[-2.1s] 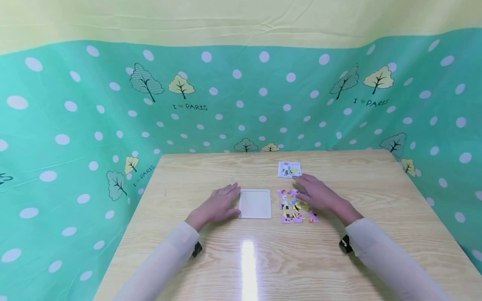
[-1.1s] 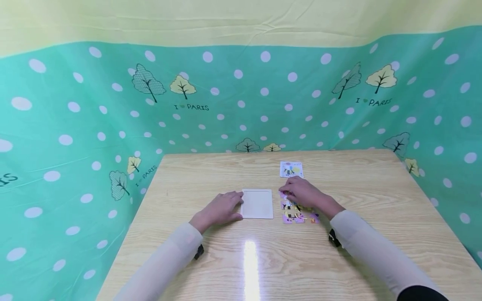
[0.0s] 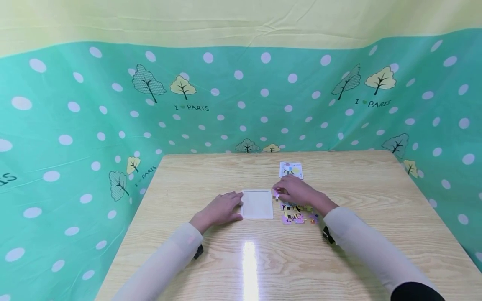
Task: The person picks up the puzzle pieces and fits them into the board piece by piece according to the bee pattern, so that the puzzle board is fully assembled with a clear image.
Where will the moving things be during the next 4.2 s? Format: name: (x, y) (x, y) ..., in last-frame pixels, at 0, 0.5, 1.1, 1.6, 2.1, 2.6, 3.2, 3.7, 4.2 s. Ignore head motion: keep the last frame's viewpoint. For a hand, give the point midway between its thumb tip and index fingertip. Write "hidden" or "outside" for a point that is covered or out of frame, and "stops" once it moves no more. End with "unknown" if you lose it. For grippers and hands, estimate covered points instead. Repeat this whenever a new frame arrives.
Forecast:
pink corner puzzle piece with red patch: (276, 196) (266, 195) (254, 196) (248, 197) stops
right hand: (274, 195) (262, 194) (250, 196) (246, 197) (245, 197) (244, 198) (245, 196) (257, 193) (269, 192)

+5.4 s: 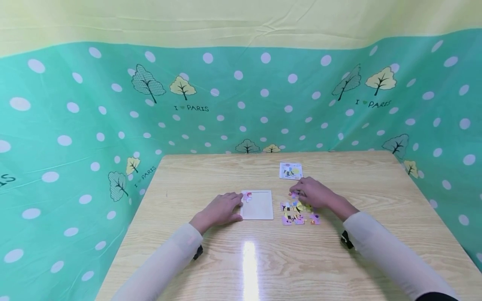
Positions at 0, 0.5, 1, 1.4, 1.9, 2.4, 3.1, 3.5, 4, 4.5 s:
pink edge puzzle piece with red and blue patches: (294, 196) (293, 196) (293, 195) (291, 194) (282, 194) (273, 193) (265, 194) (260, 195) (257, 196) (255, 197)
right hand: (292, 195) (292, 196) (292, 195) (289, 194) (280, 193) (271, 193) (263, 194) (258, 195) (254, 197) (252, 197)

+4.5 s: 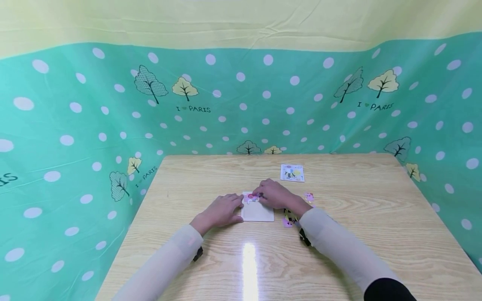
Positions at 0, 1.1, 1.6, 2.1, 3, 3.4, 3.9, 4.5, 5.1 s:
right hand: (253, 198) (253, 199) (260, 194) (271, 191) (290, 191) (297, 194) (304, 195) (305, 197) (302, 194)

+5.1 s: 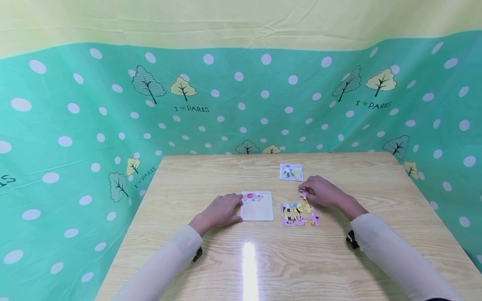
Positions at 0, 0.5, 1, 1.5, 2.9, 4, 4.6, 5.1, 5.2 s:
pink corner puzzle piece with small dark marks: (304, 195) (291, 194) (277, 196) (267, 197) stops
right hand: (301, 194) (287, 193) (272, 195) (264, 197) (260, 197) (273, 201) (282, 208) stops

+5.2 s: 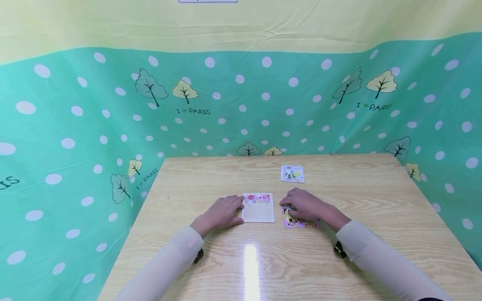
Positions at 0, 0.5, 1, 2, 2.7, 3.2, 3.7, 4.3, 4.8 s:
puzzle piece with bee tail: (287, 210) (279, 206) (267, 205) (252, 208) stops
right hand: (283, 210) (276, 205) (263, 205) (247, 208) (245, 209) (244, 208) (244, 208) (255, 201) (274, 201)

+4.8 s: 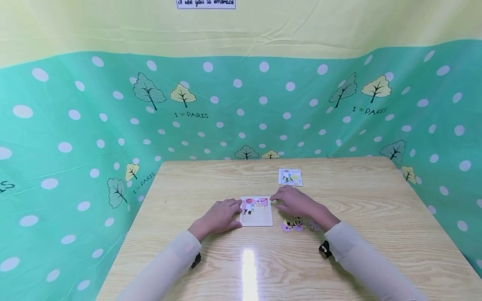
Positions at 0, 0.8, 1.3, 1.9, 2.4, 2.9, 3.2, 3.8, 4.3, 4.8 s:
puzzle piece with yellow and black stripes: hidden (296, 213) (297, 214) (296, 214) (289, 211) (278, 210) (271, 210) (261, 210) (258, 211) (256, 211)
right hand: (272, 205) (292, 211) (293, 214) (294, 214) (286, 210) (275, 208) (267, 209) (258, 209) (254, 211) (252, 211)

